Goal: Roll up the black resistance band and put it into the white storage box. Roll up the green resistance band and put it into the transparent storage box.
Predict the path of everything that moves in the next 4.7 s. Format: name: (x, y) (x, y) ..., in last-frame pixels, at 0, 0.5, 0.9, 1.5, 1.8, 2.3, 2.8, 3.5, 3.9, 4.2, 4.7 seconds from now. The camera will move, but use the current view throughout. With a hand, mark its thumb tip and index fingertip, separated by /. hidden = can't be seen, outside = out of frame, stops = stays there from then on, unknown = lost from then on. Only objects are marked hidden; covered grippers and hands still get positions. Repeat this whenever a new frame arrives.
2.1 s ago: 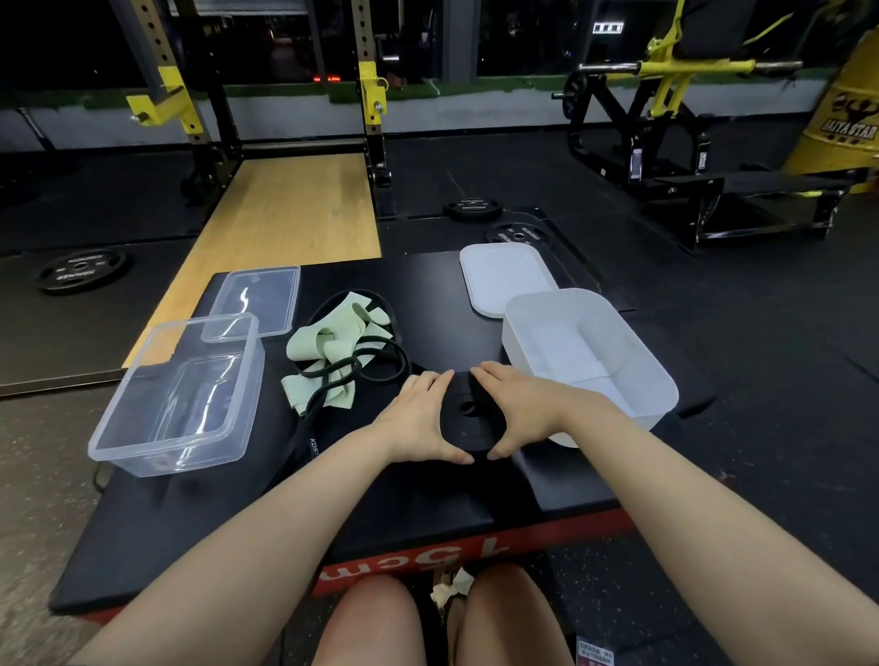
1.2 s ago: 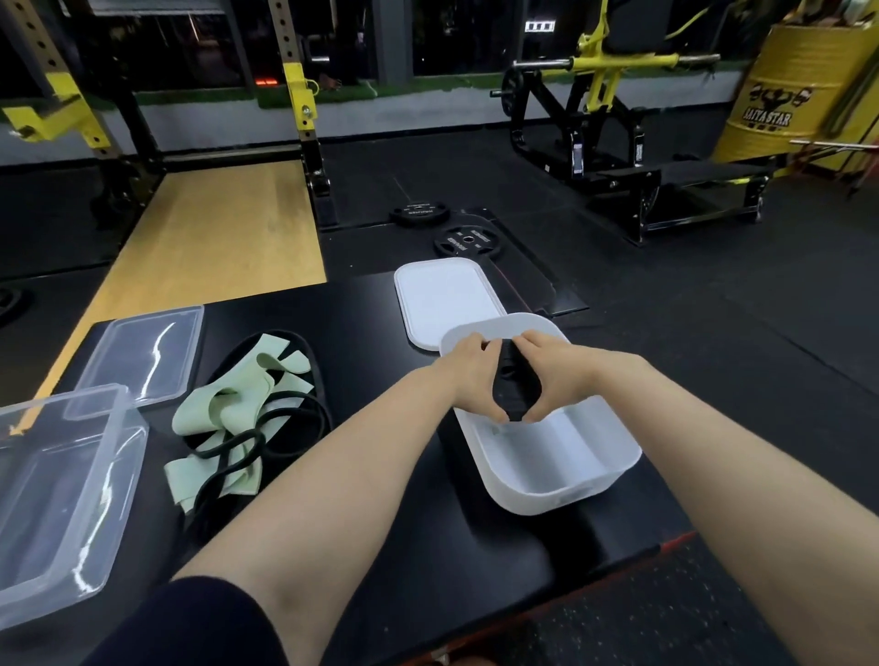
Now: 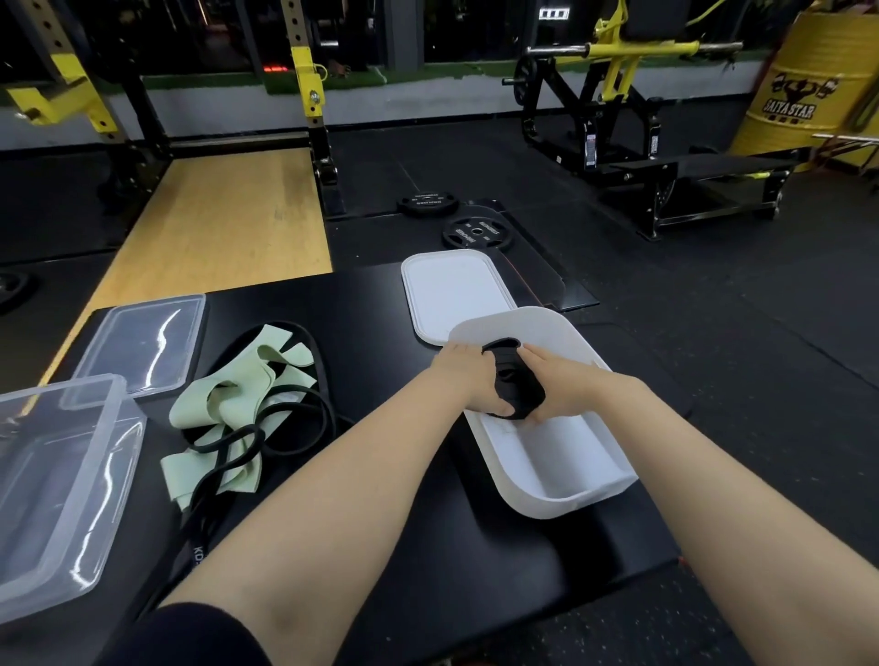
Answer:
green resistance band: (261, 376) (261, 376) (261, 376) (261, 376) (261, 376) (255, 377) (244, 395) (292, 420) (346, 447) (365, 461) (390, 477)
left hand: (515, 405)/(486, 367) (425, 397)/(402, 334) (268, 435)/(250, 373) (173, 484)/(180, 440) (200, 435)/(215, 417) (215, 414)/(232, 396) (193, 372)/(212, 390) (253, 401)/(255, 375) (304, 428)/(308, 419) (309, 431)/(324, 444) (351, 423)/(362, 414)
right hand: (520, 423)/(509, 349) (490, 376)/(499, 320) (390, 420)/(396, 345) (249, 485)/(259, 418) (224, 454)/(244, 409) (247, 402)/(266, 387) (240, 382)/(225, 368) (313, 414)/(310, 433) (349, 414)/(346, 406) (376, 458)/(370, 437) (380, 424)/(378, 435)

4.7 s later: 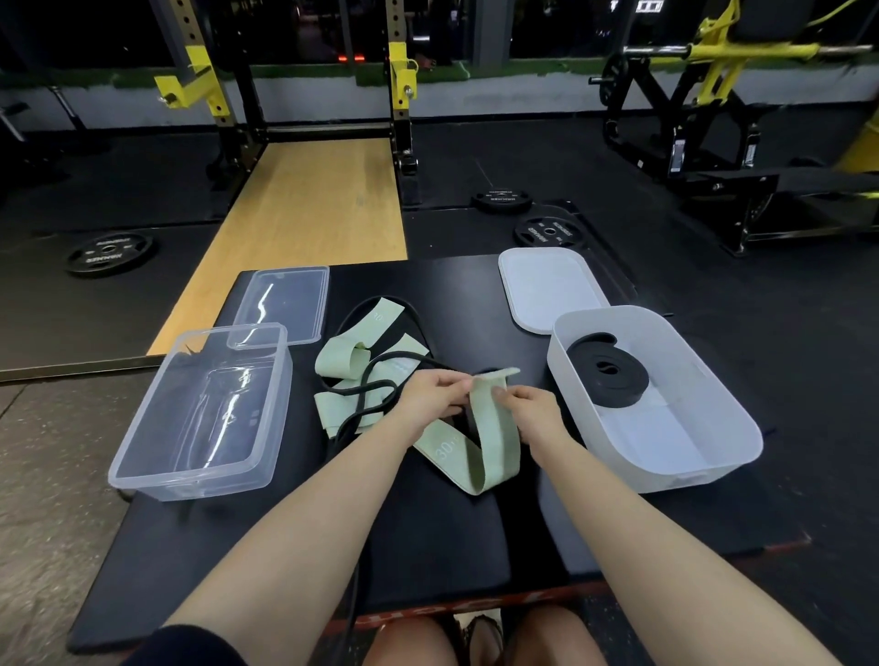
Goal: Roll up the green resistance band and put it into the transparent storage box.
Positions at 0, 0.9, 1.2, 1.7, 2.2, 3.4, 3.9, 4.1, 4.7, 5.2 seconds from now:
green resistance band: (492, 439) (481, 438) (473, 435) (471, 432) (468, 422) (469, 423) (472, 420) (477, 424) (481, 436) (477, 447)
loose black resistance band: (363, 389) (398, 377) (339, 386) (350, 373) (336, 387) (344, 384) (336, 389) stops
left hand: (472, 386)/(478, 380) (388, 361)/(396, 354) (331, 361)/(343, 351) (395, 373)/(418, 343) (448, 373)/(447, 369) (432, 379)/(428, 392) (468, 431)/(467, 432) (480, 434)/(477, 435) (469, 421)/(471, 422) (475, 467)/(459, 449)
right hand: (491, 392)/(489, 400) (486, 399)/(481, 400) (474, 396)/(468, 396) (468, 390)/(465, 391) (466, 390)/(464, 396) (472, 409)/(481, 421) (474, 401)/(474, 412) (486, 412)/(477, 423) (494, 436)/(490, 453) (486, 462)/(488, 483)

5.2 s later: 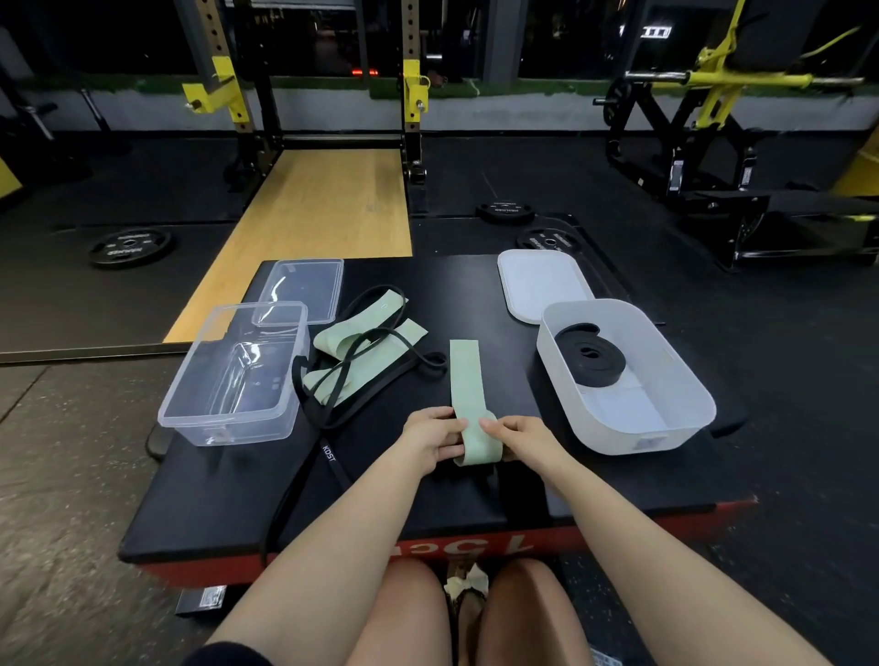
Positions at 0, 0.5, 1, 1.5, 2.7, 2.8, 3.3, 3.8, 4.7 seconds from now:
green resistance band: (471, 409) (474, 425) (470, 430) (469, 432) (468, 426) (468, 425) (468, 424) stops
left hand: (469, 426)/(456, 414) (464, 434)/(452, 417) (459, 468)/(457, 423) (476, 506)/(476, 490) (460, 488)/(464, 490) (460, 491)/(463, 496) (464, 490)/(464, 491) (461, 481)/(461, 484) (458, 473)/(461, 472)
right hand: (478, 421)/(479, 438) (477, 450)/(481, 448) (488, 463)/(497, 476) (484, 490)/(475, 488) (481, 496)/(478, 496) (481, 495)/(480, 497) (476, 502)/(479, 495) (481, 484)/(476, 486) (482, 482)/(476, 470)

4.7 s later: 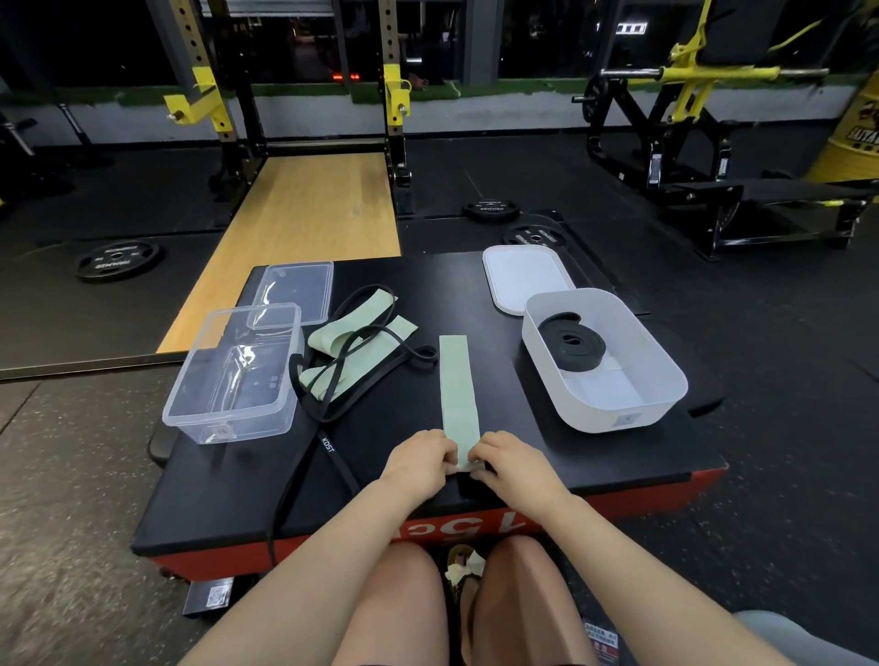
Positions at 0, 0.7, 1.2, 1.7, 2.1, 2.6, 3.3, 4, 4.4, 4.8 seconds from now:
left hand: (451, 456)/(454, 455) (461, 455)/(457, 447) (459, 445)/(453, 448) (459, 445)/(457, 433) (457, 435)/(455, 434) (458, 449)/(454, 447) (463, 453)/(460, 450) (462, 457)/(454, 439) (456, 439)/(451, 434) (459, 437)/(454, 421)
right hand: (473, 463)/(468, 453) (471, 452)/(467, 448) (471, 451)/(471, 446) (472, 438)/(466, 437) (471, 442)/(468, 433) (474, 451)/(465, 444) (474, 454)/(467, 452) (468, 446)/(465, 441) (472, 438)/(470, 434) (472, 438)/(466, 428)

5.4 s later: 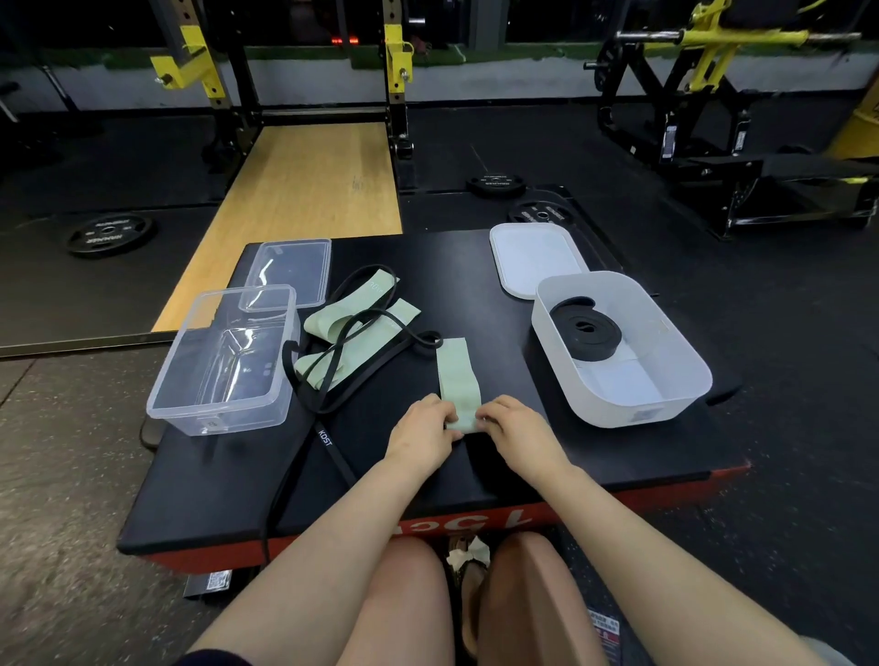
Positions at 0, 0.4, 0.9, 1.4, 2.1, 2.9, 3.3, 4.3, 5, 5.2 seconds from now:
green resistance band: (459, 387) (456, 389) (458, 388) (454, 391) (453, 408) (453, 407) (455, 409) (456, 403) (457, 398) (456, 395)
left hand: (458, 425)/(451, 418) (457, 429)/(450, 420) (453, 433)/(453, 412) (453, 427)/(448, 417) (462, 447)/(456, 428) (451, 422)/(442, 423) (434, 421)/(434, 429) (462, 430)/(462, 417) (456, 411)/(455, 406) (459, 421)/(455, 400)
right hand: (480, 418)/(476, 413) (480, 420)/(478, 411) (479, 416)/(475, 412) (476, 430)/(469, 412) (476, 440)/(466, 427) (470, 441)/(472, 425) (466, 450)/(470, 431) (463, 433)/(468, 423) (466, 422)/(465, 410) (464, 415)/(463, 405)

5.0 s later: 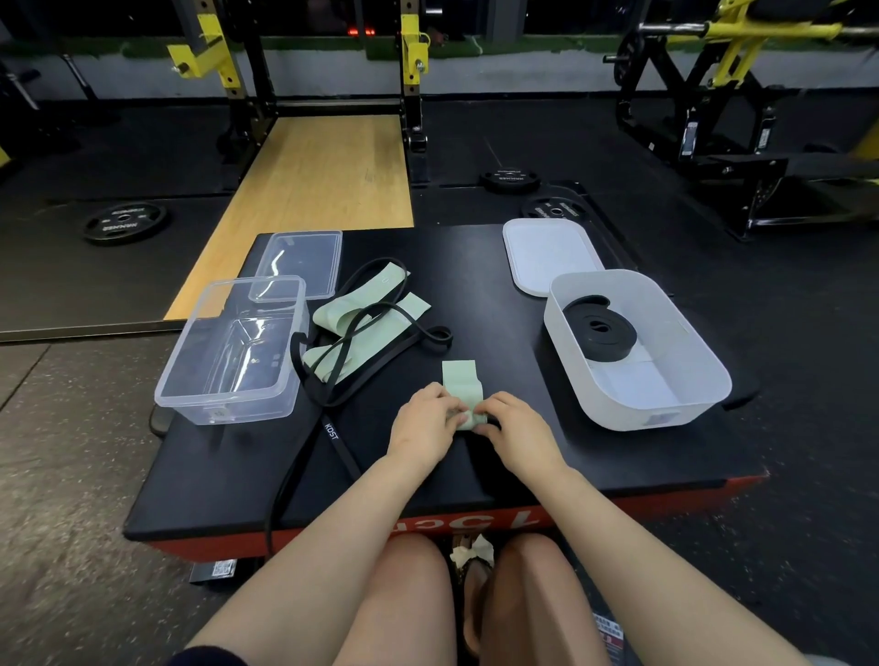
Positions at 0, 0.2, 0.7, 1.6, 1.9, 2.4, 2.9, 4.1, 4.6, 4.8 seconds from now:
green resistance band: (466, 395) (465, 393) (464, 390) (462, 416) (465, 420) (463, 415) (463, 412) (457, 402) stops
left hand: (465, 408)/(464, 403) (468, 419)/(464, 398) (458, 403)/(460, 390) (461, 423)/(456, 437) (470, 448)/(468, 417) (463, 422)/(455, 413) (460, 411)/(453, 407) (449, 408)/(447, 391) stops
right hand: (474, 420)/(474, 408) (473, 413)/(472, 402) (478, 418)/(476, 395) (478, 433)/(471, 418) (474, 441)/(470, 426) (474, 440)/(469, 411) (468, 420)/(464, 404) (464, 407)/(464, 384) (467, 408)/(462, 386) (465, 411)/(461, 391)

